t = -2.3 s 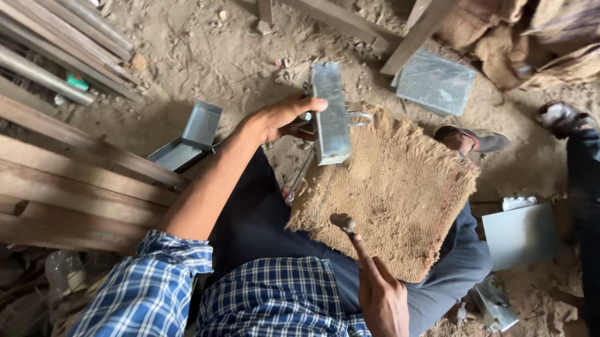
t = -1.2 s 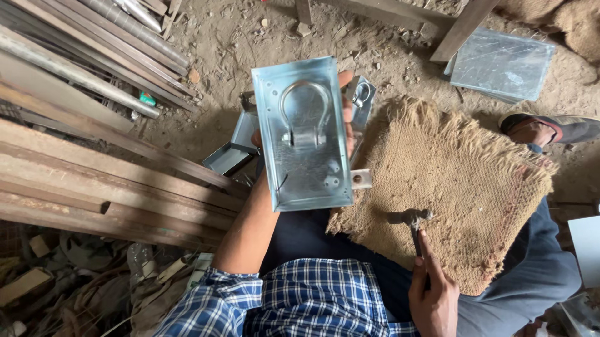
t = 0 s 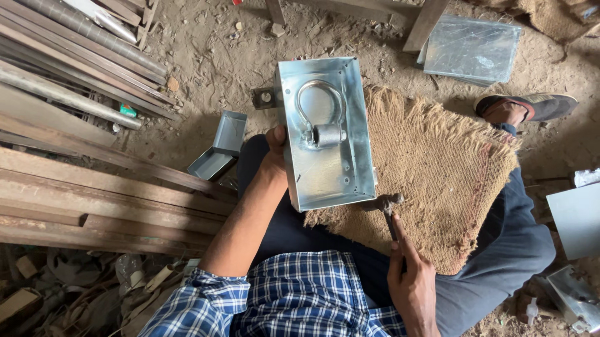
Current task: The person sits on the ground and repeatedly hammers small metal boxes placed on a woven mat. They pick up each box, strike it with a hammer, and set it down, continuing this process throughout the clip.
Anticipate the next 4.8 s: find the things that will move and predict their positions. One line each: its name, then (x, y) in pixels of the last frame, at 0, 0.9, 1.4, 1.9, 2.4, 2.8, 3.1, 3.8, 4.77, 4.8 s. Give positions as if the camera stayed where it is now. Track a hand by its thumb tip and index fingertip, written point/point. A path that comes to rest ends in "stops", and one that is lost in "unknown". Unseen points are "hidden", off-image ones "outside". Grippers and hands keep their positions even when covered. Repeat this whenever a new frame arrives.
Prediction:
open metal box with ring handle: (326, 134) (348, 151) (345, 150) (352, 154) (394, 164) (391, 160) (385, 174) (389, 171) (395, 163) (392, 159)
ball-peen hammer: (390, 223) (389, 224) (393, 224) (432, 201) (419, 200) (414, 208) (415, 204) (407, 218) (411, 212) (407, 206)
left hand: (304, 115)/(321, 105) (338, 197)/(349, 141) (333, 194)/(336, 113) (354, 199)/(349, 111) (373, 197)/(392, 123) (355, 187)/(413, 106) (360, 176)/(418, 138) (365, 180)/(421, 140) (345, 162)/(421, 124) (345, 173)/(414, 124)
right hand: (398, 247)/(399, 217) (396, 250)/(399, 217) (396, 246)/(401, 219) (436, 226)/(445, 194) (422, 223)/(429, 191) (424, 243)/(420, 212) (424, 241)/(421, 209) (412, 238)/(397, 201) (432, 247)/(427, 220) (433, 248)/(428, 218)

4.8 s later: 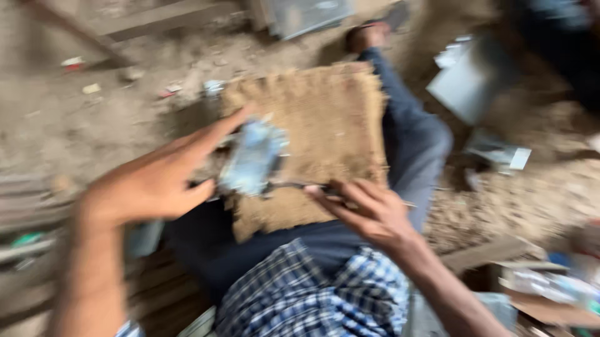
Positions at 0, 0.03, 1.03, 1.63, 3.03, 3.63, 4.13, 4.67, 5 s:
open metal box with ring handle: (253, 157) (248, 156) (283, 134) (268, 154) (269, 157) (270, 154) (272, 154) (269, 156) (268, 159)
ball-peen hammer: (300, 186) (292, 184) (301, 189) (290, 203) (284, 201) (290, 204) (289, 199) (295, 181) (294, 172)
left hand: (210, 185)/(248, 111) (215, 195)/(244, 115) (260, 153)/(271, 104) (277, 169)/(287, 128) (263, 166)/(268, 132) (269, 168)/(271, 138) (272, 168)/(274, 135) (268, 169)/(269, 135) (267, 167)/(268, 131)
right hand: (338, 203)/(311, 188) (338, 202)/(310, 186) (334, 217)/(306, 191) (309, 225)/(281, 201) (314, 227)/(282, 199) (309, 228)/(280, 203) (316, 224)/(285, 199) (323, 210)/(295, 179) (320, 208)/(293, 173)

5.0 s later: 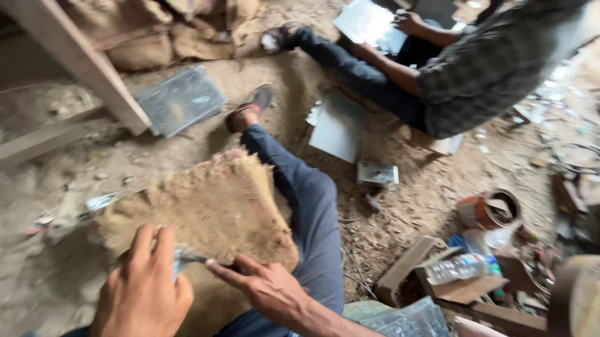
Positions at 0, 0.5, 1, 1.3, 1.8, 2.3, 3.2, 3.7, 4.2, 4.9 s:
open metal box with ring handle: (174, 263) (181, 258) (99, 278) (57, 303) outside outside outside outside outside (48, 287)
ball-peen hammer: (208, 261) (213, 259) (213, 287) (227, 267) (239, 272) (240, 267) (246, 248) (263, 237) (269, 226) (282, 259)
left hand: (176, 271)/(166, 235) (165, 274)/(160, 237) (80, 275)/(59, 262) (47, 308)/(44, 307) (29, 327)/(7, 316) outside/(42, 335) outside/(51, 336) (68, 334)/(85, 320) outside (71, 275)/(87, 282)
right hand: (249, 284)/(207, 263) (250, 283)/(214, 260) (252, 301)/(227, 278) (263, 292)/(238, 269) (264, 284)/(244, 267) (270, 278)/(243, 264) (267, 266)/(252, 245) (284, 254)/(274, 234) (285, 239)/(275, 220) (266, 264)/(251, 249)

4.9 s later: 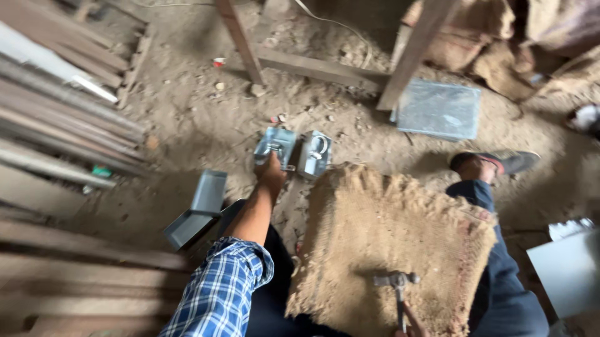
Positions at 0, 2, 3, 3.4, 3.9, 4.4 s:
open metal box with ring handle: (276, 148) (309, 132) stops
ball-peen hammer: (400, 301) (428, 283) (459, 285) (483, 301) (470, 306) outside
woven burlap mat: (389, 257) (389, 257) (375, 227) (386, 216) (458, 179) (501, 134)
right hand: (384, 288)/(385, 265) (426, 314)/(435, 277) (453, 303)/(464, 285) (471, 314)/(471, 294) (428, 310)/(463, 299) (581, 285)/(586, 288)

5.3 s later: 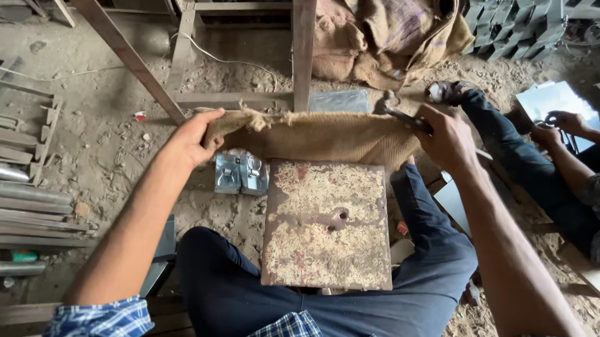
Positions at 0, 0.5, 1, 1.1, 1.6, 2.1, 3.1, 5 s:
ball-peen hammer: (405, 117) (393, 253) (385, 273) (384, 269) (376, 277) (389, 237) (411, 208) (297, 263)
woven burlap mat: (314, 136) (287, 205) (298, 211) (301, 214) (324, 212) (205, 225) stops
metal box with two tabs: (489, 258) (489, 258) (489, 258) (489, 258) (489, 258) (489, 258) (489, 258) (473, 224)
left hand: (221, 111)/(224, 115) (206, 229)/(206, 220) (216, 221)/(205, 212) (220, 226)/(208, 216) (280, 228)/(262, 201) (291, 234)/(275, 203) (309, 225)/(296, 193) unknown
right hand: (416, 127)/(419, 120) (431, 258)/(425, 238) (399, 281)/(397, 270) (395, 278)/(396, 268) (376, 292)/(384, 261) (367, 260)/(389, 229) (384, 229)/(399, 212) (491, 225)/(486, 232)

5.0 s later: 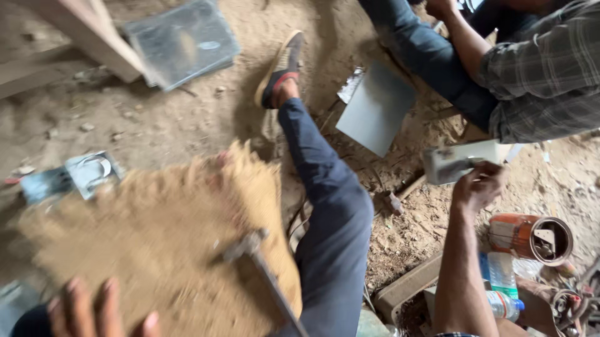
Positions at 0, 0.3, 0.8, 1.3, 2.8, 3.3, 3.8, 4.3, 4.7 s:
ball-peen hammer: (268, 279) (268, 279) (268, 279) (268, 279) (248, 199) (239, 213) (221, 228) (227, 230) (223, 236)
metal box with two tabs: (462, 161) (466, 114) (241, 166) (235, 179) (232, 174) (228, 175) (230, 171) (226, 170) (222, 170)
right hand: (482, 162)/(475, 169) (484, 124)/(476, 129) (272, 151)/(273, 155) (341, 181)/(347, 189) (298, 209)/(286, 183) (291, 223)/(281, 206) (274, 241)/(254, 224) (281, 240)/(262, 224) (278, 244)/(254, 229)

